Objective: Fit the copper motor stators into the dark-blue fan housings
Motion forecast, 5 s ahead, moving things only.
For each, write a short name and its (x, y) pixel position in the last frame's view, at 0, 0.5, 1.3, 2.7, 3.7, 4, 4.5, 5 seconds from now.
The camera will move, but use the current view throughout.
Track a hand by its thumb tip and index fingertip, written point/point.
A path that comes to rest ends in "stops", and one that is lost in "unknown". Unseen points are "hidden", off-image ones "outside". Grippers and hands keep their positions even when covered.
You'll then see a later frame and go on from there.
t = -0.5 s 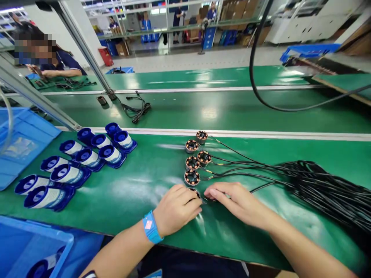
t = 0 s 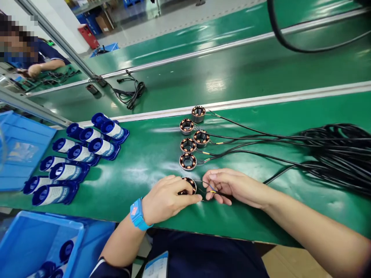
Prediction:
copper motor stator: (188, 161) (190, 161) (183, 167) stops
copper motor stator: (188, 146) (188, 146) (188, 146) (183, 152) (178, 153) stops
copper motor stator: (201, 138) (201, 138) (201, 138) (201, 138) (196, 146) (192, 148) stops
left hand: (193, 198)/(201, 198) (193, 171)/(197, 164) (183, 176)/(194, 178) (192, 148)/(199, 146) (187, 148)/(202, 155) (188, 132)/(193, 129) (187, 131)/(195, 135) (186, 117)/(192, 116)
right hand: (206, 174)/(205, 186) (208, 158)/(202, 158) (205, 170)/(200, 169) (226, 138)/(221, 135) (212, 139)/(211, 145) (206, 126)/(203, 130) (202, 122)/(204, 125) (216, 106)/(216, 109)

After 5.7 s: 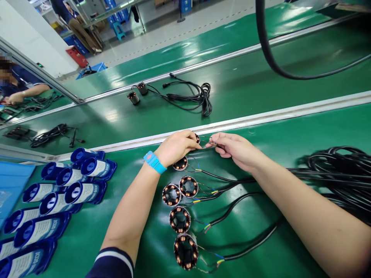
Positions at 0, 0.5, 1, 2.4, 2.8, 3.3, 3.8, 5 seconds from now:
copper motor stator: (195, 140) (191, 145) (191, 146) (191, 145) (191, 145) (190, 145) (188, 147) (187, 145)
copper motor stator: (134, 98) (134, 98) (134, 98) (134, 98) (134, 98) (134, 98) (134, 98) (194, 81)
copper motor stator: (143, 89) (143, 89) (143, 89) (143, 89) (143, 89) (143, 89) (143, 89) (201, 77)
coiled black power cable: (195, 97) (195, 97) (195, 97) (195, 97) (195, 97) (195, 97) (195, 97) (274, 71)
left hand: (196, 147)/(202, 148) (195, 151)/(198, 150) (195, 151)/(198, 150) (194, 151)/(197, 150) (194, 150)/(197, 150) (194, 151)/(197, 149) (194, 152)/(196, 150) (179, 141)/(178, 136)
right hand: (210, 139)/(212, 142) (209, 152)/(208, 143) (208, 151)/(209, 137) (205, 149)/(202, 149) (206, 148)/(205, 153) (207, 148)/(205, 152) (205, 150)/(203, 153) (207, 77)/(205, 71)

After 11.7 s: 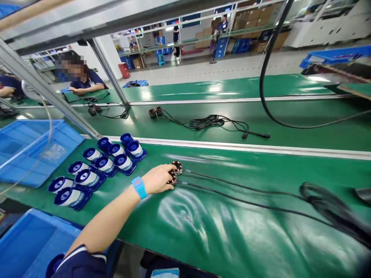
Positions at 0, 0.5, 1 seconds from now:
copper motor stator: (172, 178) (180, 185) (181, 186)
copper motor stator: (177, 168) (187, 173) (187, 173)
coiled black power cable: (326, 218) (313, 209) hidden
left hand: (174, 190)/(171, 186) (186, 196)/(181, 182) (177, 174)/(175, 170)

